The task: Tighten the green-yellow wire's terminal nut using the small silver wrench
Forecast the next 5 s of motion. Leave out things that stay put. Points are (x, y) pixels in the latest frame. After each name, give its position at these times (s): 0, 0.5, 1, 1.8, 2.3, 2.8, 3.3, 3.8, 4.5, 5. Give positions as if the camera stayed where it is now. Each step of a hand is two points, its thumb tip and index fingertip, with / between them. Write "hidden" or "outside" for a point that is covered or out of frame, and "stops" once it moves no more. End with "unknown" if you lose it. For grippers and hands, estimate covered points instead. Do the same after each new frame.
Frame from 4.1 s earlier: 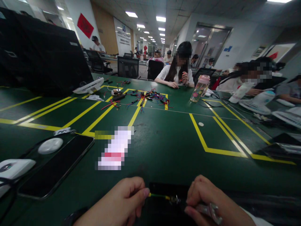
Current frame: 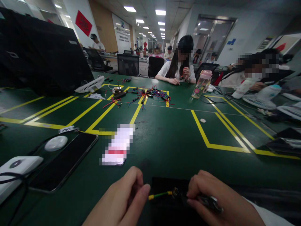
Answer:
small silver wrench: (200, 199) (205, 189) (199, 199) (200, 202) (200, 187) (200, 203) (197, 199) (202, 201) (195, 197) (200, 205)
right hand: (196, 198)/(192, 202) (195, 190)/(197, 195) (193, 198)/(190, 201) (192, 202)/(194, 205) (192, 189)/(195, 195) (190, 200)/(195, 206) (189, 199)/(188, 200) (184, 191)/(188, 193) (191, 198)/(189, 204) (191, 203)/(195, 211)

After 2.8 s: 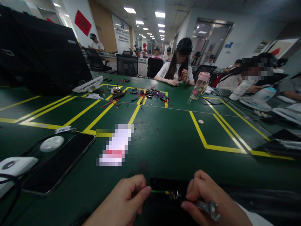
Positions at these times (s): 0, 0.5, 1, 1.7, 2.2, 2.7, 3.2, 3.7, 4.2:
small silver wrench: (198, 203) (195, 200) (199, 201) (193, 198) (197, 205) (193, 199) (197, 204) (194, 202) (199, 197)
left hand: (153, 187)/(145, 200) (153, 186)/(146, 201) (153, 187)/(145, 205) (153, 187)/(146, 203) (153, 187)/(145, 204) (153, 187)/(146, 204) (153, 188)/(146, 206) (153, 187)/(146, 204) (153, 188)/(146, 204)
right hand: (188, 201)/(193, 207) (187, 200)/(186, 201) (182, 191)/(186, 193) (189, 198)/(186, 205) (188, 204)/(193, 212) (191, 201)/(187, 205) (191, 204)/(192, 210) (193, 204)/(188, 207) (193, 198)/(193, 202)

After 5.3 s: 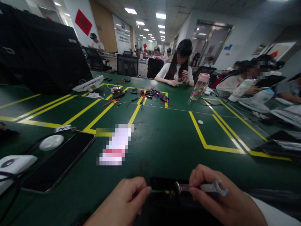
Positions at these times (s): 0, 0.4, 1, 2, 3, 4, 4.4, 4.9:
small silver wrench: (201, 188) (196, 204) (193, 199) (194, 199) (195, 197) (192, 194) (196, 196) (194, 198)
right hand: (194, 190)/(194, 196) (191, 202)/(190, 207) (194, 202)/(190, 205) (194, 202)/(189, 204) (190, 199)/(188, 201) (191, 199)/(188, 201) (189, 200)/(190, 200) (188, 203)/(188, 203)

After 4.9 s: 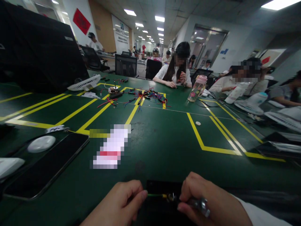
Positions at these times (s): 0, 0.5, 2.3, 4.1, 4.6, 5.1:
small silver wrench: (192, 202) (191, 201) (193, 203) (191, 199) (188, 198) (192, 199)
right hand: (186, 207)/(186, 207) (191, 206)/(186, 206) (178, 205)/(188, 204) (180, 203)/(182, 202) (183, 203)/(184, 205) (179, 203)/(183, 200)

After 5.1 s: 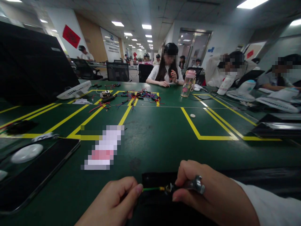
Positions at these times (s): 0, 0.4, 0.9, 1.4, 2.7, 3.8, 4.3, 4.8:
small silver wrench: (189, 185) (183, 186) (192, 182) (190, 179) (192, 173) (190, 175) (187, 187) (181, 185)
right hand: (176, 192)/(180, 188) (176, 191)/(176, 192) (177, 186)/(182, 188) (181, 185)/(181, 187) (182, 179)/(183, 186) (179, 180)/(180, 187) (179, 191)/(179, 194) (180, 190)/(175, 194)

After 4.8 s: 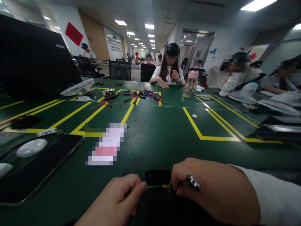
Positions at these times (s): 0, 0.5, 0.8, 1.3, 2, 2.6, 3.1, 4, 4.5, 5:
small silver wrench: (185, 183) (193, 179) (189, 184) (185, 184) (190, 186) (192, 188) (186, 183) (189, 182) (185, 177) (192, 184)
right hand: (184, 188)/(179, 192) (183, 182)/(184, 188) (183, 188)/(181, 193) (185, 190)/(180, 194) (175, 188)/(180, 192) (184, 195)/(185, 198) (181, 188)/(181, 195) (182, 186)/(182, 192) (182, 183)/(178, 188) (183, 189)/(184, 193)

